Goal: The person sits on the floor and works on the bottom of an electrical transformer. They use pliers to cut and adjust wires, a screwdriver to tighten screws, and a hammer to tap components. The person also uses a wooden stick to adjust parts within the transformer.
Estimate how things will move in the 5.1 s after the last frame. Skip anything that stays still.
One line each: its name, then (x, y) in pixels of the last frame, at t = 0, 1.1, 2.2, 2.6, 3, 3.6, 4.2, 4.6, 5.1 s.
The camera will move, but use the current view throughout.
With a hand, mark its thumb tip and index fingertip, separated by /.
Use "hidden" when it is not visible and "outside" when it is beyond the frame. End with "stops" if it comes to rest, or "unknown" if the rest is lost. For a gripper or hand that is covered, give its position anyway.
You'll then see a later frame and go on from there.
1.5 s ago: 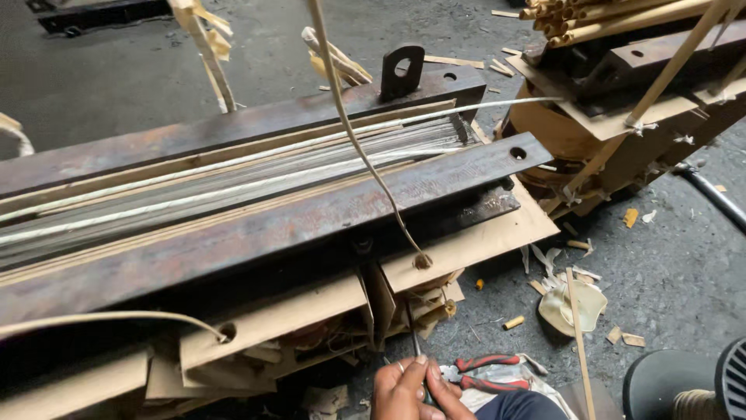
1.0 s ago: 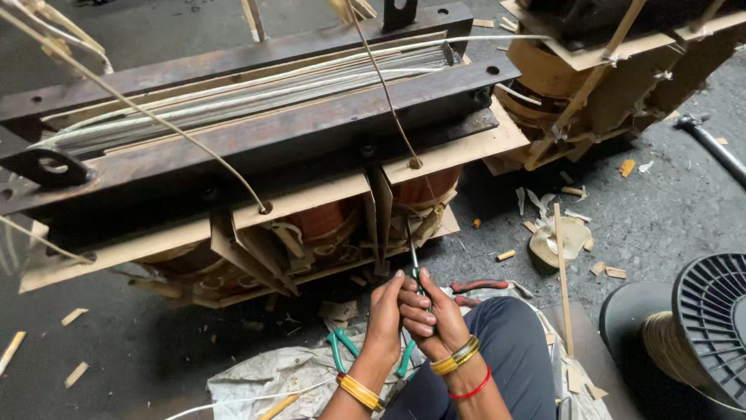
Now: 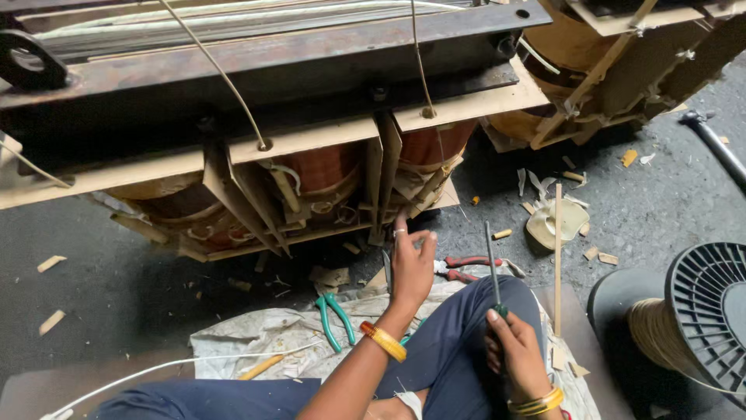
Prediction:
green-handled screwdriver: (495, 289) (484, 274) (474, 267) (475, 269) (475, 273) (471, 277) (470, 283) (480, 302) (446, 253)
left hand: (430, 235)/(403, 209) (422, 204)/(433, 213) (431, 210)/(430, 219) (430, 209)/(424, 191) (430, 210)/(421, 189) (427, 213)/(429, 205) (427, 216)/(420, 200) (428, 217)/(418, 201) (424, 215)/(426, 201)
right hand: (490, 319)/(490, 335) (473, 315)/(471, 323) (470, 314)/(469, 320) (469, 317)/(468, 323) (471, 325)/(474, 323) (465, 329)/(472, 325) (468, 334)/(476, 332) (472, 346)/(480, 345) (453, 298)/(470, 301)

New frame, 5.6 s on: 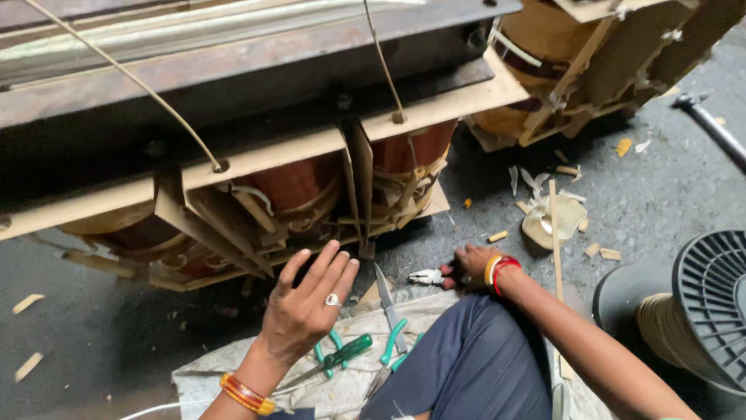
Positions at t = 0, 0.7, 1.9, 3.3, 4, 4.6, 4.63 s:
red-handled pliers: (449, 278) (431, 260) (418, 240) (486, 260) stops
left hand: (339, 280)/(349, 258) (394, 219)/(399, 206) (393, 224)/(398, 213) (334, 249)/(331, 244) (355, 226)/(348, 217) (345, 247)/(344, 241) (346, 247)/(346, 242)
right hand: (461, 286)/(456, 255) (433, 282)/(437, 274) (413, 252)/(411, 258) (417, 233)/(413, 227) (410, 213)/(405, 205) (407, 215)/(402, 212) (407, 216)/(402, 211)

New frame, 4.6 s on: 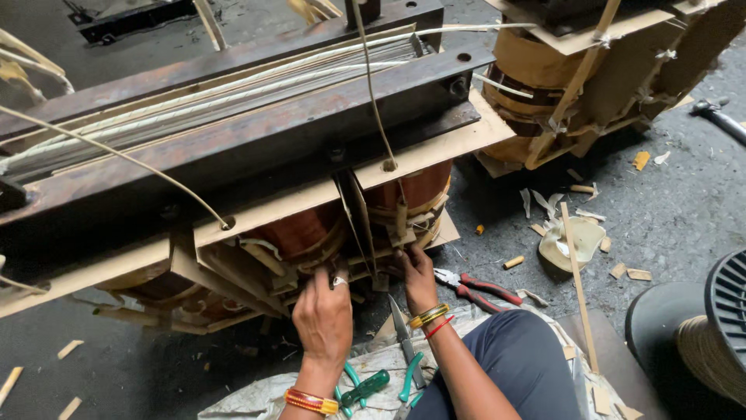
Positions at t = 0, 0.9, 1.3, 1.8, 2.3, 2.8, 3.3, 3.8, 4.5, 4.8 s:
red-handled pliers: (474, 291) (474, 291) (474, 291) (474, 291) (474, 291) (465, 281) (452, 281) hidden hidden hidden
left hand: (338, 287)/(338, 282) (354, 277)/(348, 274) (357, 284)/(355, 285) (356, 275)/(358, 270) (358, 273)/(358, 267) (353, 274)/(354, 271) (354, 283)/(353, 280) (353, 294)/(351, 287) stops
right hand: (398, 252)/(394, 247) (373, 262)/(377, 249) (385, 263)/(388, 249) (409, 214)/(414, 203) (404, 210)/(411, 204) (479, 310)/(471, 269) (461, 291)/(451, 260) (417, 305)/(417, 303) (416, 296)/(415, 302) (422, 296)/(417, 301)

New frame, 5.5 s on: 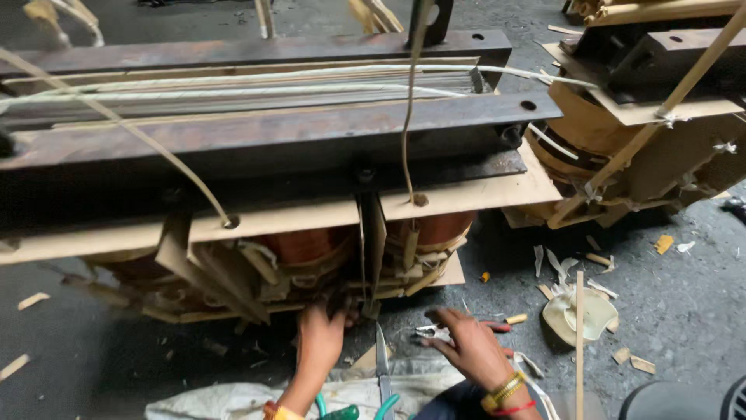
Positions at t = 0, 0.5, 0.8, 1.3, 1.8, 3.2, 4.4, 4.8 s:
red-handled pliers: (457, 334) (463, 319) stops
teal-handled wire cutters: (319, 404) (319, 404) (319, 404) (319, 404) (305, 382) (351, 340) (314, 381) (303, 390)
long white insulating sleeve: hidden hidden hidden hidden hidden outside outside (243, 411)
left hand: (344, 307)/(344, 297) (346, 296)/(351, 294) (321, 299)/(311, 297) (293, 341)/(301, 354) (295, 348)/(298, 330) (287, 393)/(277, 387) outside/(208, 403) (255, 373)/(264, 368)
right hand: (429, 339)/(435, 315) (397, 290)/(398, 278) (392, 290)/(389, 284) (370, 337)/(373, 335) (301, 390)/(307, 364) (349, 351)/(353, 350) (306, 406)/(309, 393) (300, 409)/(300, 397)

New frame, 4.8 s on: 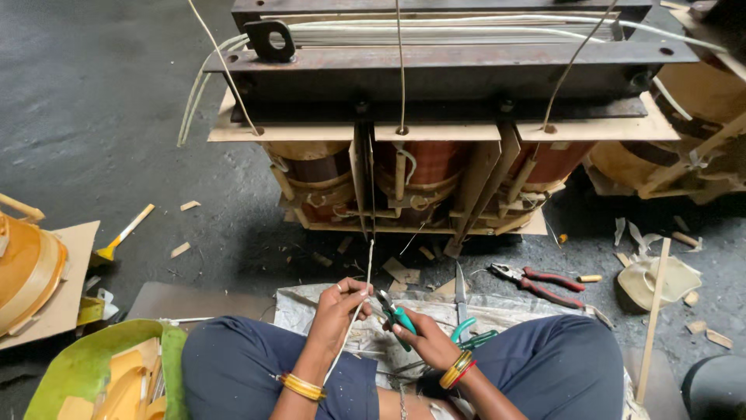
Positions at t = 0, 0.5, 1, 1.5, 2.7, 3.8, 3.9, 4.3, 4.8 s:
teal-handled wire cutters: (396, 317) (382, 334) (397, 326) (406, 317) (383, 340) (418, 345) stops
long white insulating sleeve: (353, 317) (349, 315) (371, 335) (356, 328) (339, 353) (450, 395) stops
short white sleeve piece: hidden hidden hidden hidden (382, 296) (444, 292) (446, 290) (447, 282) (435, 293)
left hand: (365, 292)/(370, 290) (334, 272)/(324, 256) (394, 353)/(413, 330) (382, 319)/(381, 311) (361, 325)/(373, 314) (377, 255)/(380, 252) (389, 242)/(395, 238) (421, 236)/(423, 232) (429, 239)/(429, 238)
right hand: (393, 331)/(391, 324) (365, 357)/(370, 343) (389, 345)/(383, 343) (389, 326)/(392, 328) (379, 349)/(372, 331) (442, 290)/(440, 287) (446, 284)/(447, 276) (448, 282)/(449, 271) (436, 286)/(436, 279)

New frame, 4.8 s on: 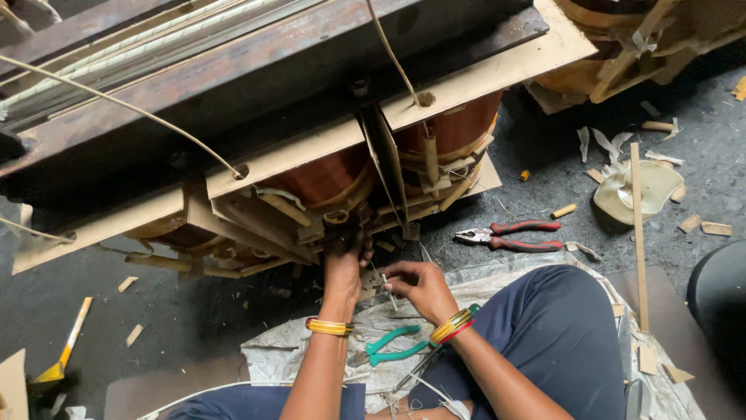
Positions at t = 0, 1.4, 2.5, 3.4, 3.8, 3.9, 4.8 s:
short white sleeve piece: (388, 291) (377, 263) (380, 258) (382, 250) hidden hidden hidden
left hand: (363, 233)/(363, 231) (361, 236)/(361, 232) (365, 233)/(362, 230) (364, 230)/(350, 222) (369, 227)/(356, 219) (369, 229)/(357, 222) (372, 224)/(364, 218)
right hand: (386, 284)/(385, 275) (373, 249)/(380, 241) (380, 251)/(378, 258) (392, 252)/(389, 248) (403, 234)/(406, 230) (402, 235)/(405, 229) (394, 237)/(395, 232)

